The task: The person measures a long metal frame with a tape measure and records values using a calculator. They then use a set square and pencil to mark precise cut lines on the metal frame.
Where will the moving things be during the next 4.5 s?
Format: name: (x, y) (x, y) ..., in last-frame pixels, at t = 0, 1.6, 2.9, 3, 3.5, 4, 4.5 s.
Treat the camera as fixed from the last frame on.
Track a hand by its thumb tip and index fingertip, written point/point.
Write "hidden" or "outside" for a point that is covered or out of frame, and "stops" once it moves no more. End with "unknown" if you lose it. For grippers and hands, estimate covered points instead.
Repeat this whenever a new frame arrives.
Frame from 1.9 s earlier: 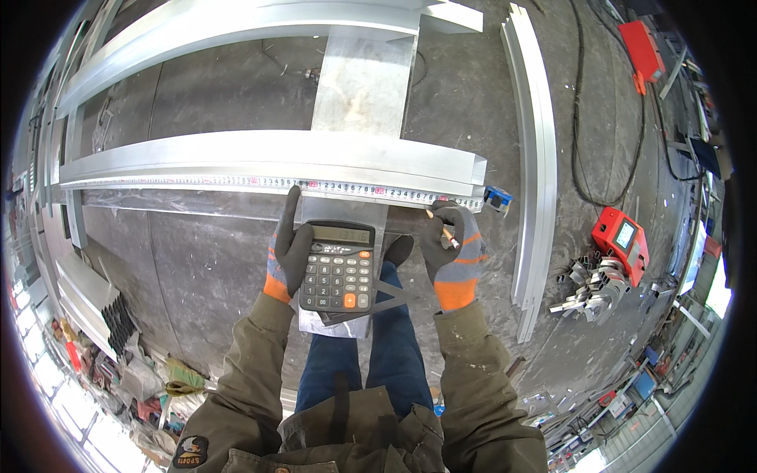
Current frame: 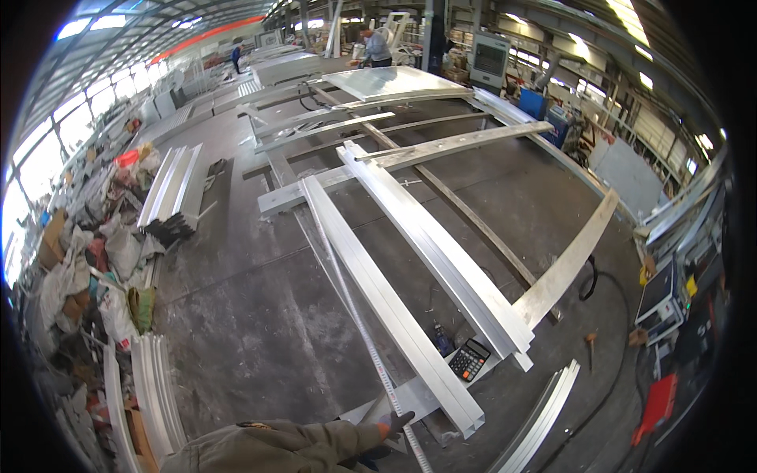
blue tape measure with white blade: (386, 381) (375, 423) (429, 427) (428, 427) (429, 428) (435, 437) (441, 444)
left hand: (411, 411)/(402, 417) (394, 442)/(395, 440) (434, 411)/(430, 426) stops
right hand: outside outside (473, 470)/(476, 472) (473, 472)/outside outside outside outside

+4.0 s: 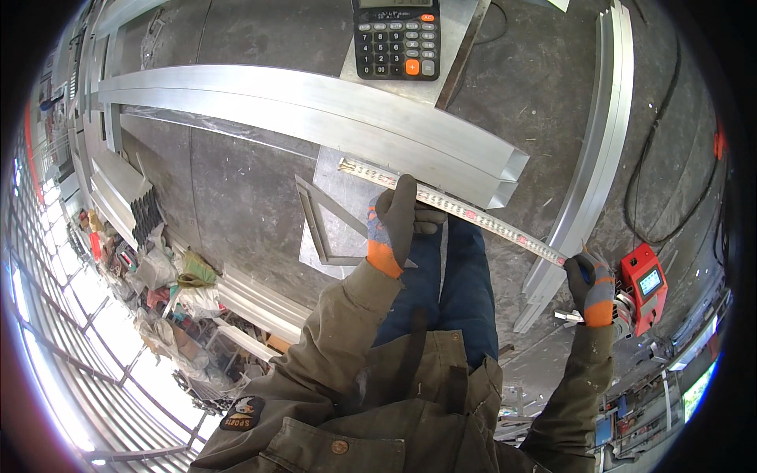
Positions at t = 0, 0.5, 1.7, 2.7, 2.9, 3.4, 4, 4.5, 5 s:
blue tape measure with white blade: (455, 208) (473, 213) (476, 215) (476, 215) (476, 215) (476, 216) (476, 216) (542, 293) (431, 243)
left hand: (406, 172)/(430, 190) (418, 176)/(439, 195) (418, 173)/(439, 195) (417, 172)/(437, 197) (417, 175)/(437, 197) (417, 174)/(437, 196) (417, 174)/(438, 197) (444, 284)/(455, 283) (363, 26)/(358, 10)
right hand: (569, 262)/(573, 262) (585, 267)/(587, 267) (581, 267)/(585, 266) (581, 266)/(583, 268) (581, 266)/(583, 268) (582, 266)/(584, 267) (581, 264)/(582, 266) (525, 282)/(531, 276) (341, 216)/(337, 192)

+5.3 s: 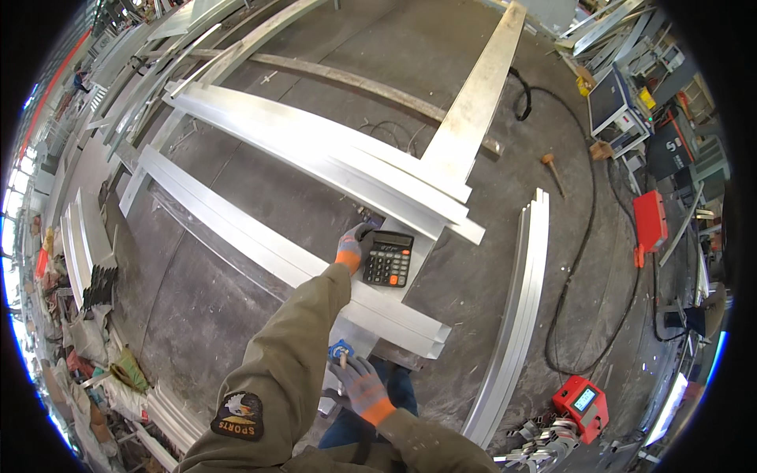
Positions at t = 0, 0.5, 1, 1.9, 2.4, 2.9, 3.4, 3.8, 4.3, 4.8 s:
black calculator with orange keys: (388, 259) (393, 418) outside outside (125, 435) (81, 353) (71, 243) (106, 192) (132, 173) (145, 177)
left hand: (372, 233)/(373, 229) (365, 316)/(373, 312) (308, 458)/(316, 446) (170, 437)/(175, 433) (146, 399)/(146, 392) (119, 337)/(122, 332) (112, 240)/(121, 237) (137, 201)/(145, 203) (144, 182)/(147, 181) (155, 181)/(159, 185)
right hand: (340, 386)/(337, 366) (456, 384)/(443, 363) outside (236, 441)/(235, 435) (156, 388)/(162, 388) (130, 326)/(135, 329) (138, 235)/(143, 239) (177, 198)/(182, 205) (195, 189)/(200, 196) (185, 234)/(189, 241)

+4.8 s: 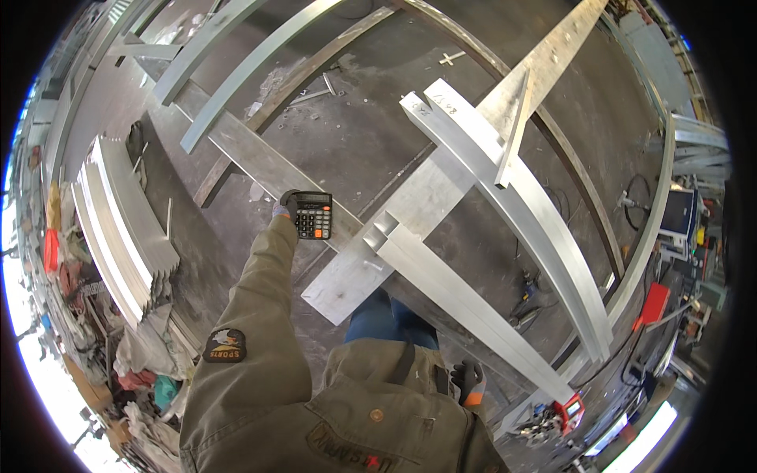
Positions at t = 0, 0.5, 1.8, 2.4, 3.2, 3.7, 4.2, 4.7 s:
left hand: (295, 193)/(298, 194) (341, 213)/(341, 205) (377, 241)/(379, 226) (376, 241)/(375, 226) (366, 260)/(373, 217) (378, 235)/(398, 221) (368, 220)/(394, 199) (362, 214)/(370, 198)
right hand: (467, 361)/(463, 361) (453, 355)/(448, 353) (449, 346)/(443, 344) (447, 347)/(442, 346) (427, 339)/(421, 335) (437, 351)/(445, 355) (496, 344)/(500, 330) (499, 337)/(503, 327)

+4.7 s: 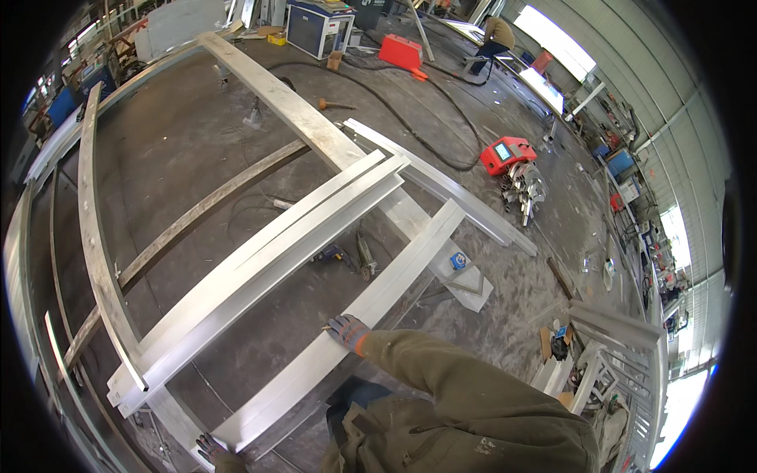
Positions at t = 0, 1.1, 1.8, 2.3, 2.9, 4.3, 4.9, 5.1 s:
metal triangular set square: (467, 281) (469, 274) (494, 281) outside outside (201, 469) outside outside
pair of long square aluminium tubes: (361, 317) (309, 313) (309, 313) (309, 313) (309, 313) (320, 350) (318, 305) (320, 305)
left hand: (213, 446)/(205, 433) (370, 391)/(346, 392) (361, 432)/(346, 432) (380, 448)/(373, 442) outside/(302, 472) (255, 457)/(253, 459) (233, 454)/(230, 457) (227, 451)/(224, 460)
right hand: (339, 335)/(330, 327) (448, 305)/(447, 294) (452, 312)/(450, 296) (355, 423)/(351, 420) (311, 455)/(309, 454) (266, 391)/(264, 386) (254, 389)/(252, 382) (253, 398)/(247, 392)

